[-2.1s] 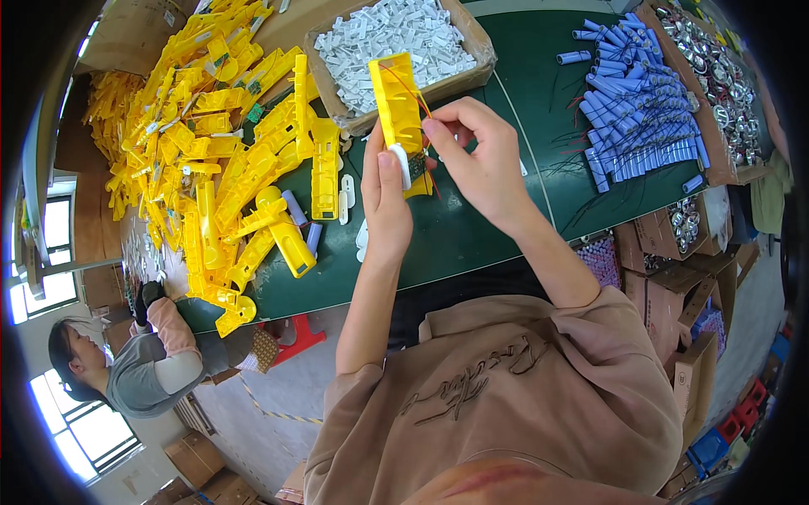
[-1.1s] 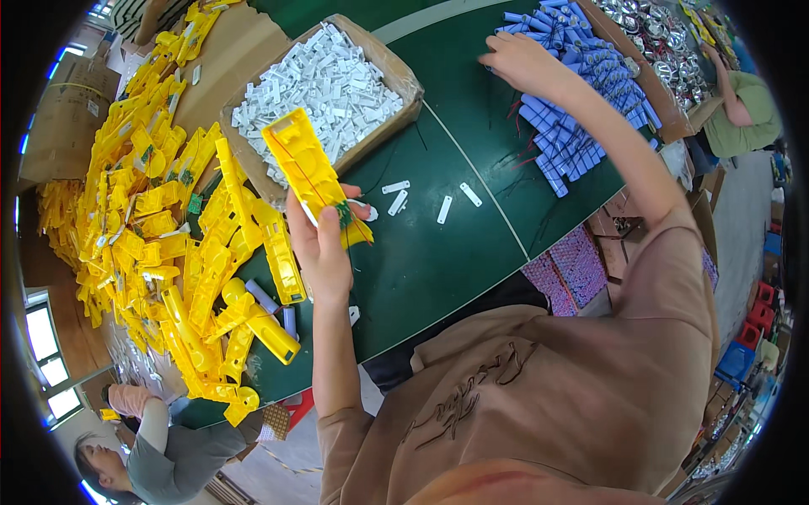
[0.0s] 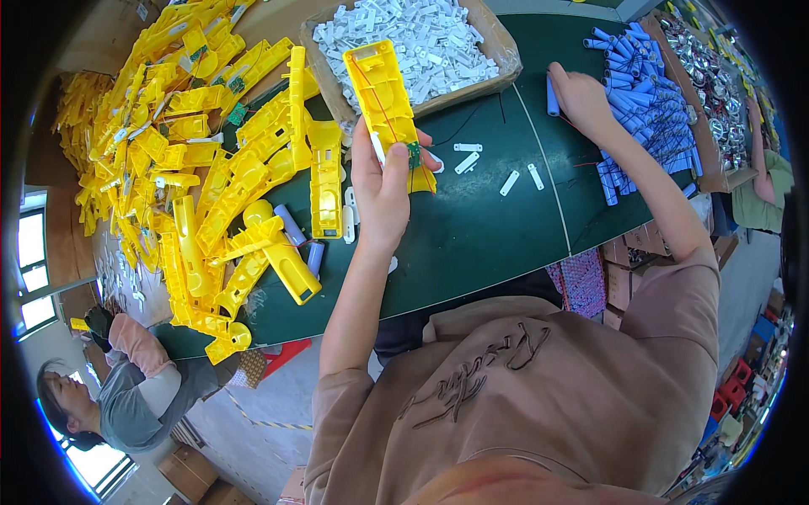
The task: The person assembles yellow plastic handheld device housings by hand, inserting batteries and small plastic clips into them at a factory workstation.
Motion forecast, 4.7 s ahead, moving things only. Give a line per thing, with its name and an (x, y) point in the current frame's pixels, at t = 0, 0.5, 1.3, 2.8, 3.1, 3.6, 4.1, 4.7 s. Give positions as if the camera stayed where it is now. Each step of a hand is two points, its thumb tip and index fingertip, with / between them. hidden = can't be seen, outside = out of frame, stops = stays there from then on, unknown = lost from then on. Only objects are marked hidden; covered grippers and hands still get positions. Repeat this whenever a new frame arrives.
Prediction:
yellow plastic housing with circuit board: (386, 111) (389, 112) (383, 116) (345, 112) (392, 117) (425, 123) (413, 109) outside
blue cylindrical battery: (552, 96) (545, 95) (389, 116) (340, 98) (401, 128) (433, 124) (415, 98) outside
small white plastic clip: hidden hidden hidden hidden (445, 90) (422, 72) (408, 67) outside
left hand: (398, 144)/(387, 109) (402, 142)/(390, 107) (407, 148)/(390, 113) (365, 140)/(363, 117) (415, 174)/(400, 129) (432, 173)/(420, 123) (423, 156)/(417, 121) (271, 91)/(252, 62)
right hand: (550, 78)/(554, 69) (545, 97)/(549, 88) (391, 86)/(398, 78) (437, 34)/(429, 24) (467, 91)/(463, 79) (445, 69)/(442, 50) (432, 105)/(402, 46) outside

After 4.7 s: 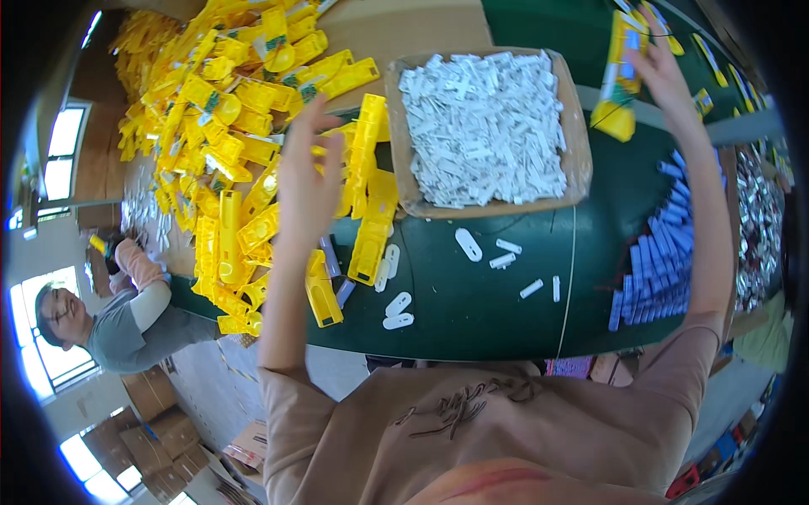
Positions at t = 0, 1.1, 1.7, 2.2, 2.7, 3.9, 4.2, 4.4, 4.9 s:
yellow plastic housing with circuit board: (621, 73) (693, 159) (693, 159) (643, 92) (651, 92) (703, 214) (714, 339) stops
blue cylindrical battery: (629, 53) (700, 152) (700, 152) (648, 67) (653, 67) (707, 180) (724, 295) (724, 295) hidden
yellow plastic housing with circuit board: hidden (324, 110) (352, 248) (352, 176) (335, 156) (407, 253) (465, 276) (477, 271) (499, 329)
left hand: (338, 143)/(324, 101) (328, 118)/(264, 27) (374, 337)/(398, 216) (359, 228)/(365, 171) (333, 195)/(341, 152) (428, 309)/(435, 246) (463, 327)/(471, 280) (470, 323)/(472, 280) (449, 367)/(495, 332)
right hand: (621, 54)/(625, 17) (391, 194)/(386, 111) (518, 234)/(486, 214) (639, 65)/(643, 54) (646, 66)/(647, 54) (598, 501)/(624, 402) (535, 346)/(511, 339) (545, 268)/(524, 303) (546, 295)/(536, 271)

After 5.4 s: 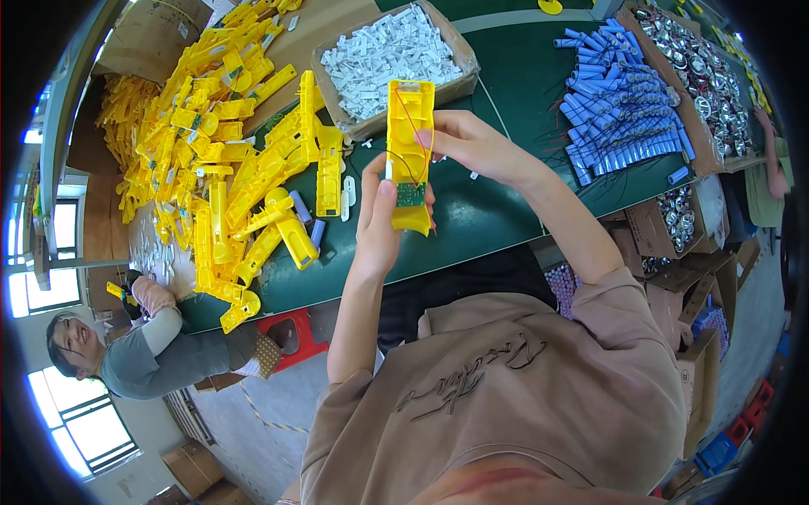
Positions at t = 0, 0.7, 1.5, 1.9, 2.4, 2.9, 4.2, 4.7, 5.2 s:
yellow plastic housing with circuit board: (410, 151) (388, 128) (363, 104) (365, 115) (360, 120) (359, 99) (405, 109) (387, 109) (395, 111)
blue cylindrical battery: hidden hidden hidden hidden hidden hidden (437, 96) (493, 109) (497, 116)
left hand: (383, 180)/(396, 153) (376, 156)/(379, 130) (388, 138)/(358, 112) (359, 137)/(353, 110) (368, 149)/(343, 121) (361, 122)/(354, 99) (416, 144)/(401, 109) (399, 133)/(383, 107) (406, 135)/(388, 105)
right hand: (416, 136)/(397, 144) (423, 164)/(424, 148) (414, 135)/(416, 127) (492, 132)/(470, 122) (390, 134)/(392, 138) (384, 135)/(391, 133) (441, 82)/(434, 61) (500, 113)/(504, 108) (499, 122)/(491, 106)

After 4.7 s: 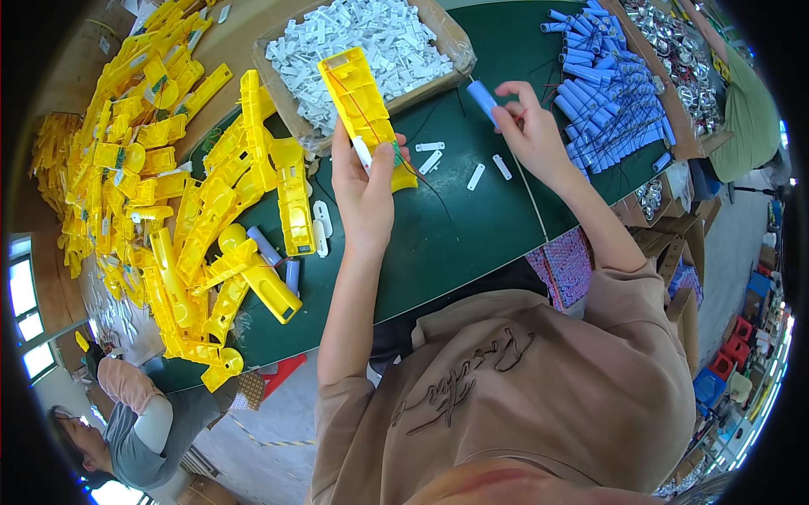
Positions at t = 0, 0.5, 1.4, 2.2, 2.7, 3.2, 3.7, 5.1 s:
yellow plastic housing with circuit board: (365, 114) (375, 114) (375, 121) (336, 129) (352, 123) (324, 122) (339, 119) (393, 130)
blue cylindrical battery: (487, 105) (490, 112) (383, 108) (332, 124) (357, 123) (322, 119) (344, 122) (393, 117)
small white plastic clip: hidden hidden hidden hidden (422, 73) (448, 141) stops
small white plastic clip: hidden hidden hidden hidden hidden hidden (408, 60) (379, 66)
left hand: (385, 145)/(359, 111) (394, 147)/(365, 108) (401, 147)/(373, 107) (349, 148)/(326, 121) (374, 156)/(341, 117) (342, 147)/(308, 120) (362, 153)/(326, 119) (405, 158)/(385, 115)
right hand: (496, 110)/(499, 103) (492, 120)/(482, 101) (381, 108)/(375, 80) (410, 40)/(407, 33) (431, 79)/(417, 67) (452, 81)/(438, 71) (427, 57)/(421, 53) (395, 102)/(389, 48)

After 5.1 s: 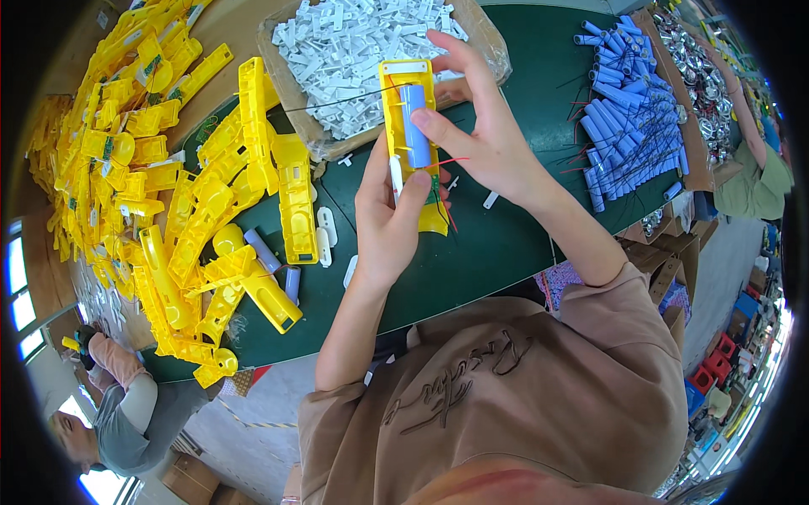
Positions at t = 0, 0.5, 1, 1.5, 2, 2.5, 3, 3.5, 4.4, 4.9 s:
yellow plastic housing with circuit board: (412, 139) (414, 140) outside outside outside stops
blue cylindrical battery: (415, 126) (412, 118) outside outside outside stops
small white plastic clip: (406, 68) (387, 63) outside hidden hidden hidden hidden hidden hidden hidden
yellow plastic housing with circuit board: hidden hidden hidden hidden (153, 61) (176, 55) outside (197, 33) (124, 168) (224, 175)
left hand: (424, 175)/(405, 122) (428, 181)/(405, 119) (358, 226)/(318, 156) (229, 169)/(203, 129) (166, 134)/(168, 95) (186, 81)/(171, 52) unknown
right hand: (422, 115)/(421, 49) (411, 111)/(400, 60) outside outside outside outside (206, 23)/outside (349, 60)/(244, 151) (624, 254)/(606, 182) (684, 132)/(673, 49)

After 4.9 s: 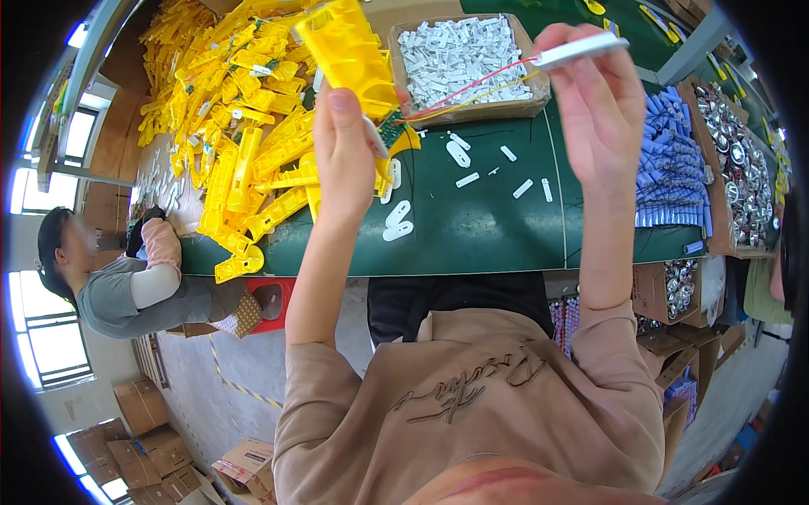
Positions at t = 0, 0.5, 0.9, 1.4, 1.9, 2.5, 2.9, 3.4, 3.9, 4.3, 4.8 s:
yellow plastic housing with circuit board: (358, 76) (452, 131) (441, 158) (458, 145) (446, 122) (447, 98) (437, 114) (450, 117) (448, 123) (441, 119) (435, 115)
blue cylindrical battery: (628, 97) (628, 97) (628, 97) (628, 97) (628, 97) (628, 97) (621, 100) (502, 102) (457, 116) (448, 111) (553, 136)
left hand: (330, 88)/(366, 68) (447, 144)/(442, 148) (415, 134)/(462, 163) (437, 148)/(443, 131) (440, 145)/(430, 115) (452, 126)/(448, 105) (440, 134)/(436, 105) (455, 148)/(448, 113) (457, 148)/(444, 110) (451, 144)/(443, 109) (434, 126)/(442, 111)
right hand: (578, 58)/(563, 23) (488, 72)/(476, 62) (466, 135)/(444, 122) (461, 115)/(446, 110) (461, 148)/(464, 149) (459, 151)/(465, 142) (626, 102)/(619, 90) (516, 91)/(512, 75) (460, 104)/(459, 98) (447, 106)/(454, 91) (541, 141)/(547, 113)

